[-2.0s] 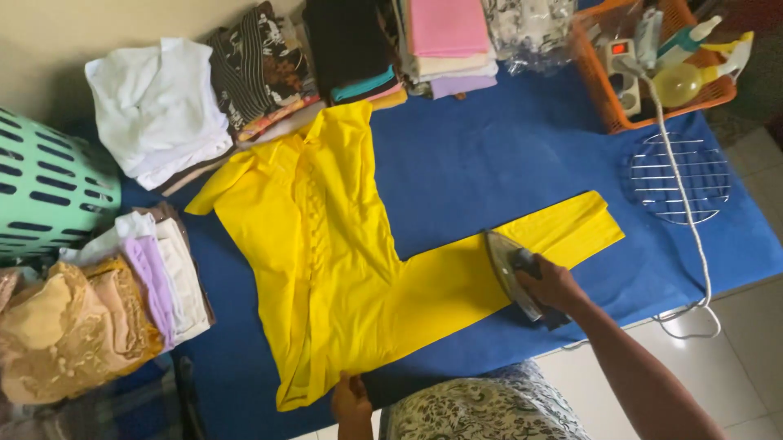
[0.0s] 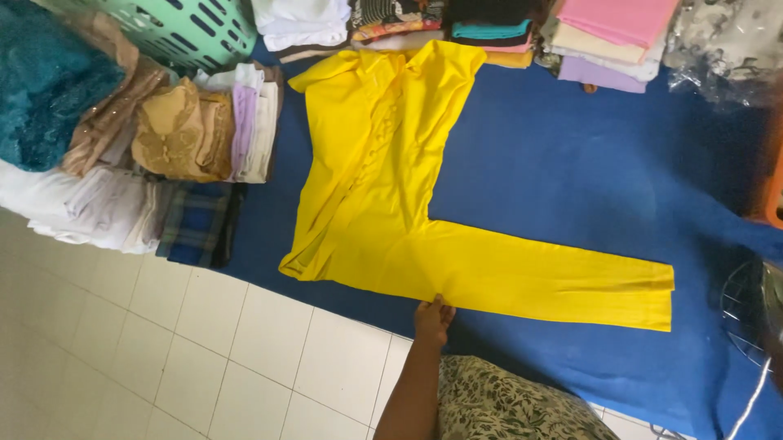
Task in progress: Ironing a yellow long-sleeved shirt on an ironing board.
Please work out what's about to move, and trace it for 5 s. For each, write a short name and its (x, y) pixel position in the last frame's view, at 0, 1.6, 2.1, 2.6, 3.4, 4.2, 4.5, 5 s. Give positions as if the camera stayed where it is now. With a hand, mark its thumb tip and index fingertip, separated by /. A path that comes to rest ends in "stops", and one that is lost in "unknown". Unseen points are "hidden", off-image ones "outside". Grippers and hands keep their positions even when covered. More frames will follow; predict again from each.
yellow long-sleeved shirt: (391, 202) hidden hidden (380, 194) (397, 210) (307, 234) (412, 182) (409, 175)
clothes iron: (773, 312) outside outside outside outside stops
right hand: (730, 343)/(739, 313) outside outside outside (636, 325)/(638, 310) (605, 347)/(606, 334) (639, 297)/(643, 293) (661, 295)/(656, 296)

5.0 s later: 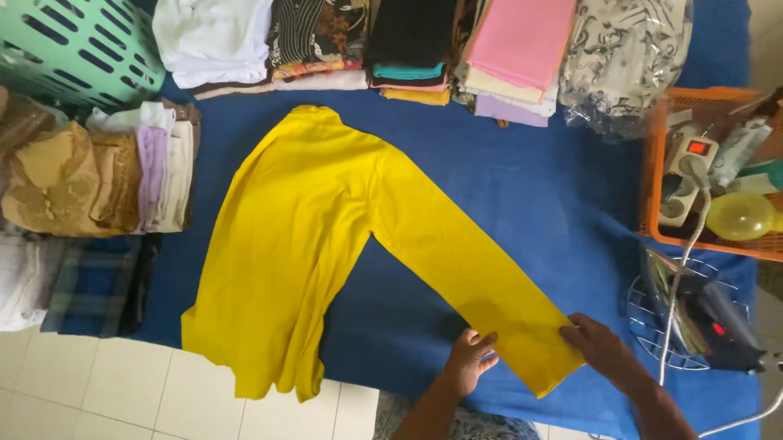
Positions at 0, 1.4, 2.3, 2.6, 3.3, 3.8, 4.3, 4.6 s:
yellow long-sleeved shirt: (336, 232) (344, 237) (344, 230) (344, 230) (343, 237) (321, 226) (338, 230) (333, 229)
clothes iron: (700, 314) (779, 391) (535, 308) (556, 356) (466, 294) (417, 250) (429, 260) (402, 220)
left hand: (493, 336)/(490, 331) (543, 374)/(547, 381) (520, 373)/(530, 375) (445, 306)/(441, 299) (395, 243)/(392, 246) (373, 211)/(372, 207) (373, 148)/(374, 146) (372, 141)/(372, 143)
right hand: (566, 331)/(563, 331) (774, 404)/outside (543, 317)/(551, 296) (568, 369)/(569, 347) (456, 305)/(472, 293) (404, 256)/(423, 246) (424, 270)/(433, 261) (390, 218)/(409, 215)

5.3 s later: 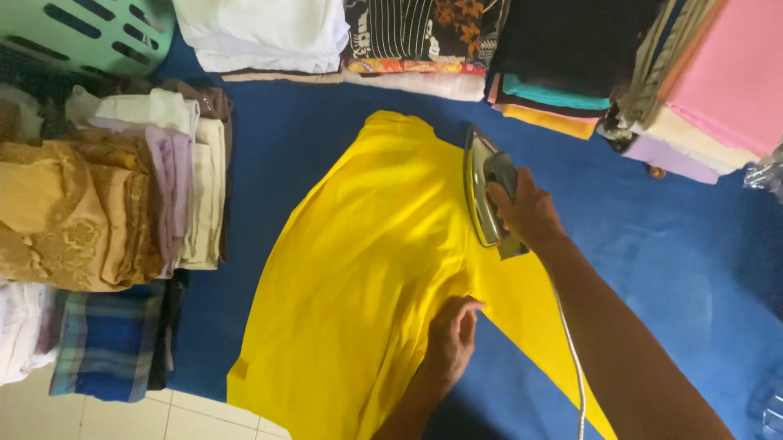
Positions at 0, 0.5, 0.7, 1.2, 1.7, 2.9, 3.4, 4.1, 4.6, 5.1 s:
yellow long-sleeved shirt: (391, 269) (402, 273) (400, 267) (405, 266) (402, 268) (422, 238) stops
clothes iron: (493, 192) (597, 366) (611, 382) (575, 259) (535, 307) (658, 429) outside outside outside hidden
left hand: (471, 309)/(477, 297) (479, 295)/(480, 301) (472, 291)/(473, 297) (475, 291)/(476, 297) (475, 300)/(478, 301) (583, 302)/(590, 269) (542, 379)/(547, 349) (483, 397)/(482, 362) (487, 401)/(486, 366) (452, 415)/(455, 398)
right hand: (490, 189)/(509, 183) (606, 392)/(603, 370) (618, 406)/(633, 390) (579, 271)/(603, 254) (540, 323)/(549, 292) outside outside outside outside unknown

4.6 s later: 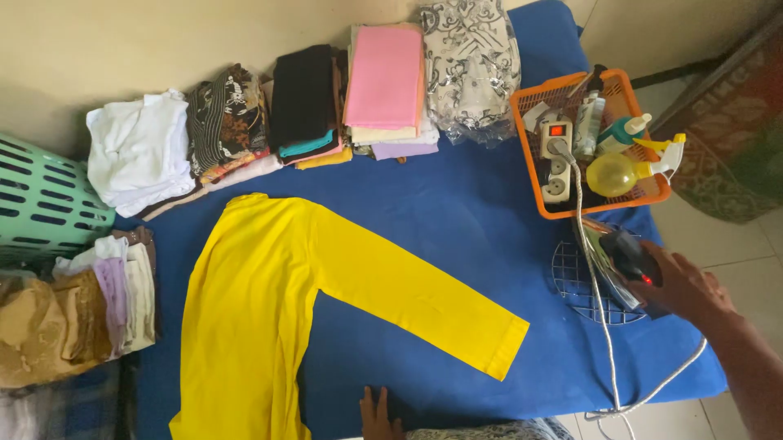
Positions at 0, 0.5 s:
left hand: (399, 419)/(384, 385) (297, 398)/(296, 384)

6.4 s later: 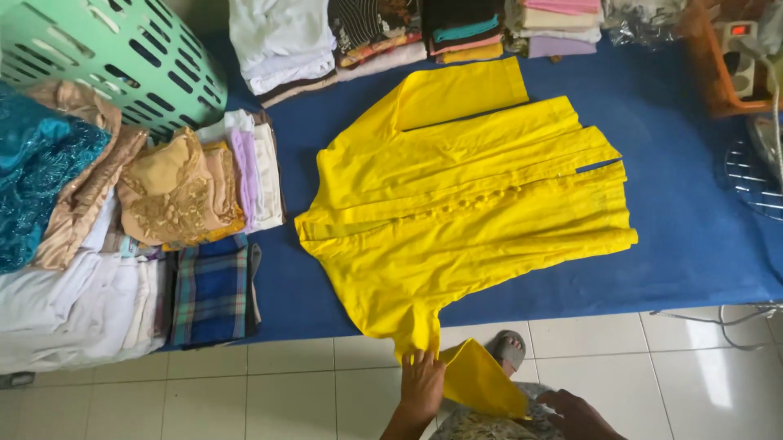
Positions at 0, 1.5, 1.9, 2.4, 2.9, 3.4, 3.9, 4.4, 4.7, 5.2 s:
yellow long-sleeved shirt: (453, 202) (467, 181) (450, 191) (449, 198) (441, 199) (449, 197) (450, 199) (454, 199) (447, 199) (430, 209)
left hand: (437, 377)/(438, 371) (486, 273)/(484, 274) (498, 272)/(500, 275) (491, 282)/(486, 280) (424, 301)/(416, 303) (414, 309)/(414, 307) (449, 294)/(446, 290) (427, 305)/(420, 305) (406, 317)/(405, 317) (305, 318)/(303, 323)

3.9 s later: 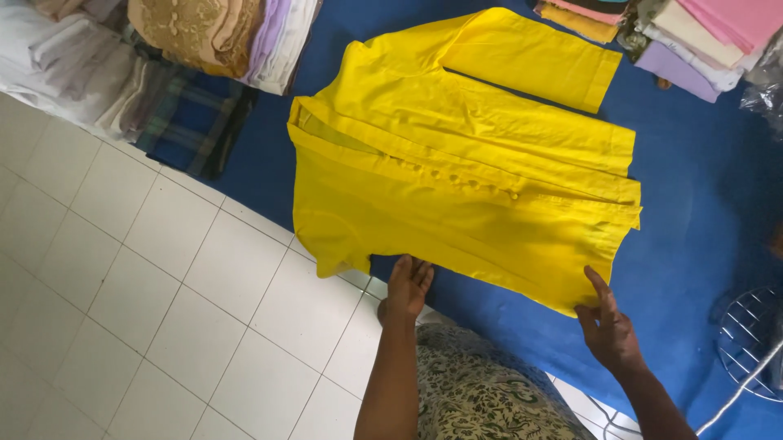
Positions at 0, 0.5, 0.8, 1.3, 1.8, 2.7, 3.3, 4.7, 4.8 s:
yellow long-sleeved shirt: (465, 171) (469, 173) (464, 168) (445, 167) (469, 186) (504, 138) (497, 103) (492, 102) (495, 94)
left hand: (407, 257)/(409, 251) (382, 253)/(378, 249) (357, 251)/(358, 250) (267, 196)/(264, 198) (295, 200)/(288, 204) (441, 29)/(431, 2) outside outside outside
right hand: (575, 311)/(592, 275) (563, 335)/(559, 306) (556, 330)/(550, 312) (559, 309)/(551, 307) (556, 341)/(572, 341) (714, 138)/(711, 137) (597, 43)/(614, 39) (658, 30)/(659, 27) (678, 84)/(679, 85)

